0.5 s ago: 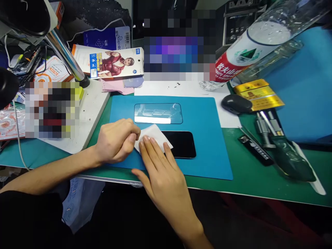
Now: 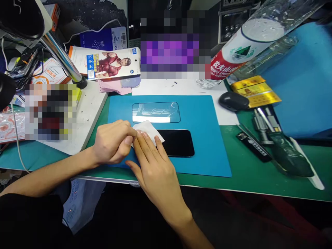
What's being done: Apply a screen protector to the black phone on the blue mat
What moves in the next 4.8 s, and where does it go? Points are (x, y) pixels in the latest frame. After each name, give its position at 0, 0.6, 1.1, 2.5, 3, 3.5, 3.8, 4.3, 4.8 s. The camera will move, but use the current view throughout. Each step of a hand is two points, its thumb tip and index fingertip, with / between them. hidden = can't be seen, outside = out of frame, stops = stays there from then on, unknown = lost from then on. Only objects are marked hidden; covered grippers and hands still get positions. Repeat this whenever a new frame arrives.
white cleaning wipe: (148, 133) (153, 142) (157, 142) (174, 132) (178, 133) (180, 134) (183, 141) (188, 145) (208, 130)
left hand: (132, 136)/(135, 144) (134, 137)/(135, 144) (135, 137)/(135, 145) (137, 143)/(136, 151) (137, 141)/(137, 149) (138, 143)/(137, 150) (138, 144)/(137, 151) (138, 137)/(141, 142) (131, 123)/(136, 95)
right hand: (126, 161)/(133, 138) (134, 169)/(140, 144) (139, 168)/(147, 144) (155, 155)/(163, 130) (163, 153)/(169, 130) (168, 155)/(173, 132) (171, 160)/(176, 140) (187, 167)/(181, 152) (216, 142)/(210, 123)

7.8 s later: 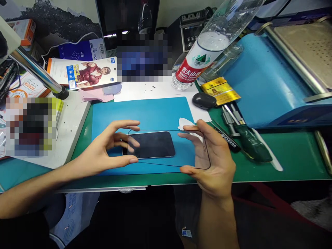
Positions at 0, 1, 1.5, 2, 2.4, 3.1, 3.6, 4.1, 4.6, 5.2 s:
glass screen protector: (168, 149) (154, 139) (157, 148) (157, 148) (154, 145) (151, 145) (151, 145) stops
left hand: (136, 159)/(140, 124) (136, 163)/(146, 141) (142, 169)/(145, 144) (141, 166)/(147, 141) (140, 158)/(145, 128) (140, 163)/(143, 131) (140, 163)/(142, 133) (140, 166)/(142, 132) (140, 166)/(140, 130) (138, 163)/(139, 128)
right hand: (174, 166)/(201, 123) (197, 180)/(200, 121) (166, 166)/(195, 127) (167, 162)/(189, 128) (164, 160)/(184, 125) (162, 156)/(177, 121) (163, 155)/(182, 117) (165, 156)/(176, 123) (165, 156)/(174, 125) (164, 156)/(172, 126)

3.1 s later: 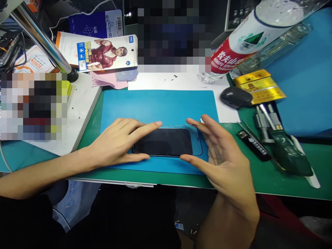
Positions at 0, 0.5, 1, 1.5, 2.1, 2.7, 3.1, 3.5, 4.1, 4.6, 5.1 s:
left hand: (152, 159)/(160, 124) (151, 158)/(159, 125) (152, 162)/(158, 124) (151, 161)/(155, 122) (149, 158)/(155, 120) (151, 162)/(153, 122) (150, 159)/(151, 122) (150, 158)/(151, 122) (149, 157)/(150, 123) (150, 158)/(152, 125) (149, 156)/(152, 127)
right hand: (178, 154)/(203, 115) (179, 153)/(212, 111) (181, 154)/(199, 118) (179, 154)/(196, 120) (179, 154)/(193, 121) (179, 154)/(190, 125) (179, 154)/(189, 127) (178, 153)/(188, 125) stops

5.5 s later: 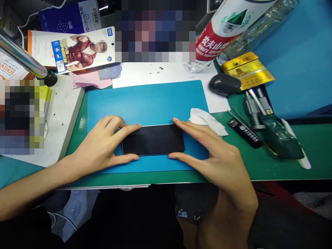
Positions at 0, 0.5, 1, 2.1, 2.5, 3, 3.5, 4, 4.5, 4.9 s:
left hand: (138, 157)/(140, 126) (138, 155)/(140, 125) (138, 155)/(140, 121) (138, 156)/(139, 125) (139, 156)/(139, 124) (137, 156)/(139, 134) (138, 156)/(139, 131) (143, 163)/(139, 124) (141, 158)/(132, 134) (140, 158)/(132, 134)

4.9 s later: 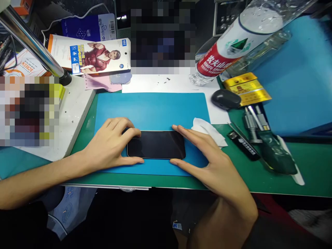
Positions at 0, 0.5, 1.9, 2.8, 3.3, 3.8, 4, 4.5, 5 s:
left hand: (144, 160)/(138, 136) (146, 164)/(138, 124) (135, 159)/(132, 134) (134, 161)/(134, 135) (138, 165)/(134, 134) (138, 165)/(134, 135) (137, 165)/(134, 134) (137, 166)/(134, 135) (138, 163)/(134, 134)
right hand: (172, 156)/(177, 126) (174, 153)/(181, 126) (125, 163)/(126, 141) (131, 174)/(129, 158) (135, 155)/(136, 134) (133, 158)/(134, 137) (131, 164)/(134, 142) (128, 175)/(133, 152) (135, 178)/(134, 160)

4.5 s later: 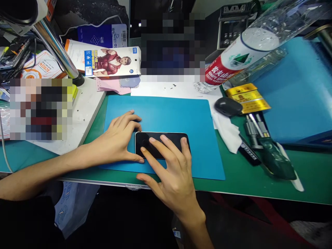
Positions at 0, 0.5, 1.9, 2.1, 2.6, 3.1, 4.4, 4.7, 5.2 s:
right hand: (137, 172)/(142, 150) (144, 175)/(142, 158) (153, 173)/(149, 160) (161, 163)/(156, 152) (155, 168)/(151, 156) (160, 166)/(155, 155) (158, 152)/(163, 137) (157, 152)/(162, 134) (158, 174)/(160, 156)

